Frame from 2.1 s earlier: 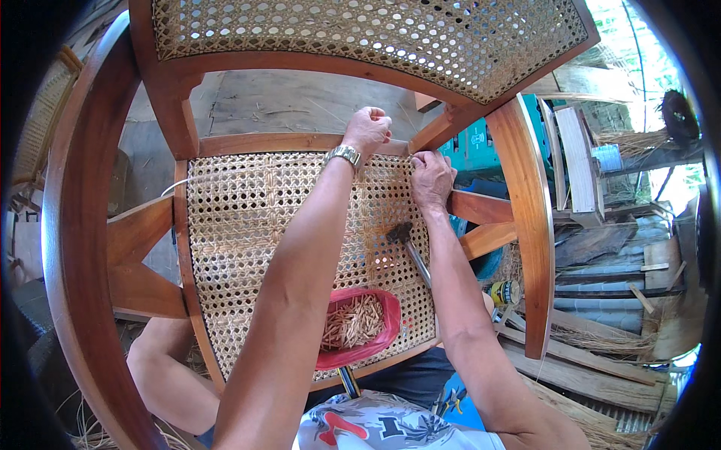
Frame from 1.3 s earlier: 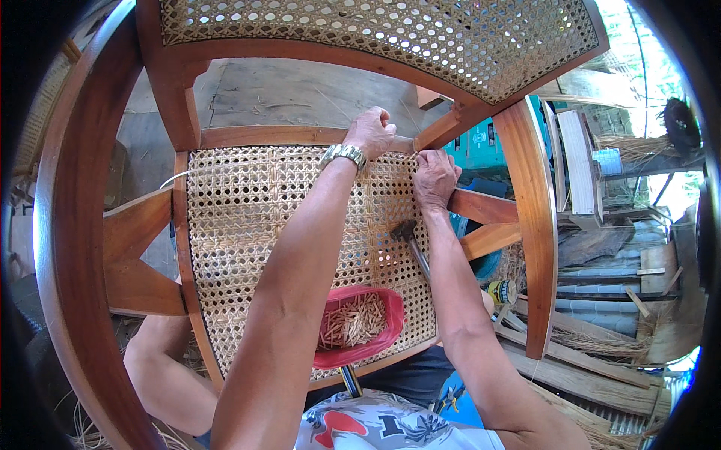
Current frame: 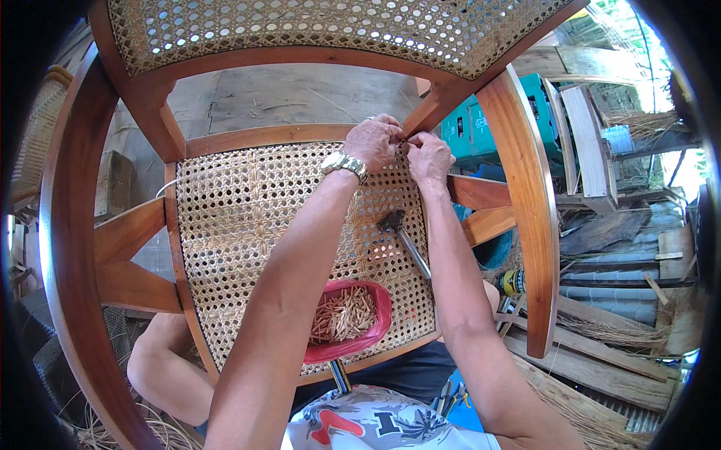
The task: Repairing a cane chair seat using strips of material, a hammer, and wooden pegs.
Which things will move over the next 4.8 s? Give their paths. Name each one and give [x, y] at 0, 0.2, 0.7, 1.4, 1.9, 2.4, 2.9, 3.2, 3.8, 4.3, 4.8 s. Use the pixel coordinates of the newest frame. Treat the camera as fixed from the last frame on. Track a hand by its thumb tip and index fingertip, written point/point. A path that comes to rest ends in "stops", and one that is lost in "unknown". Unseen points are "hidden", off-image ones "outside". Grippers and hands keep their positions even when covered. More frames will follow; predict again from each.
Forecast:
left hand: [391, 143]/[401, 138] [391, 143]/[400, 137] [393, 144]/[402, 138] [356, 117]/[337, 121] [378, 131]/[371, 128] [378, 119]/[366, 119] [375, 114]/[367, 116] stops

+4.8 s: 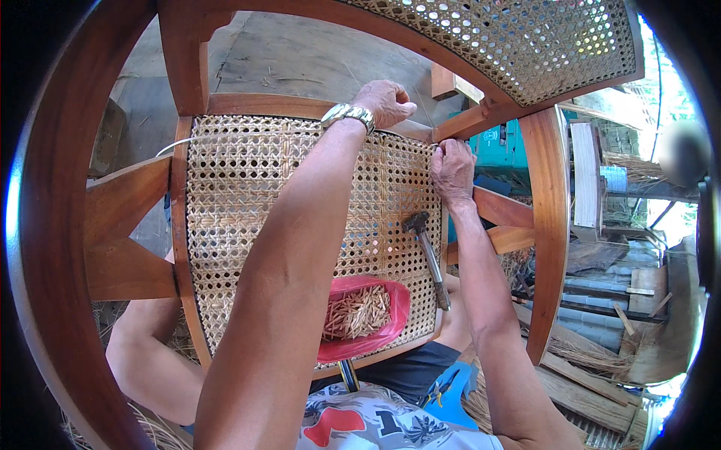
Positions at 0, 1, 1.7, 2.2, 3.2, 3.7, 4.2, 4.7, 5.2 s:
thin cane strip: [437, 145] [437, 145] [438, 146] [432, 143] [454, 167] [465, 177] [461, 172] stops
right hand: [437, 151]/[441, 147] [439, 149]/[441, 147] [441, 150]/[443, 148] [435, 143]/[438, 145] [438, 208]/[436, 209] [422, 230]/[419, 230] [413, 226]/[411, 225] stops

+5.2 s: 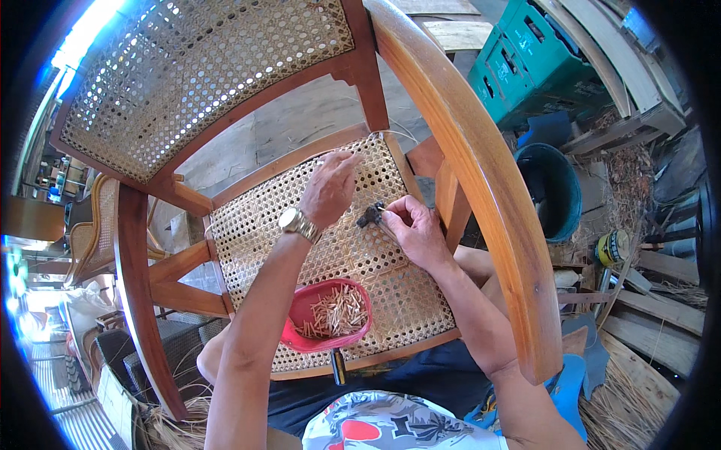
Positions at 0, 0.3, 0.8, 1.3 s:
thin cane strip: [412, 138] [412, 141] [389, 207] [390, 209]
left hand: [355, 175]/[361, 156] [364, 214]/[365, 191] [382, 223]/[389, 204] [383, 222]/[389, 202]

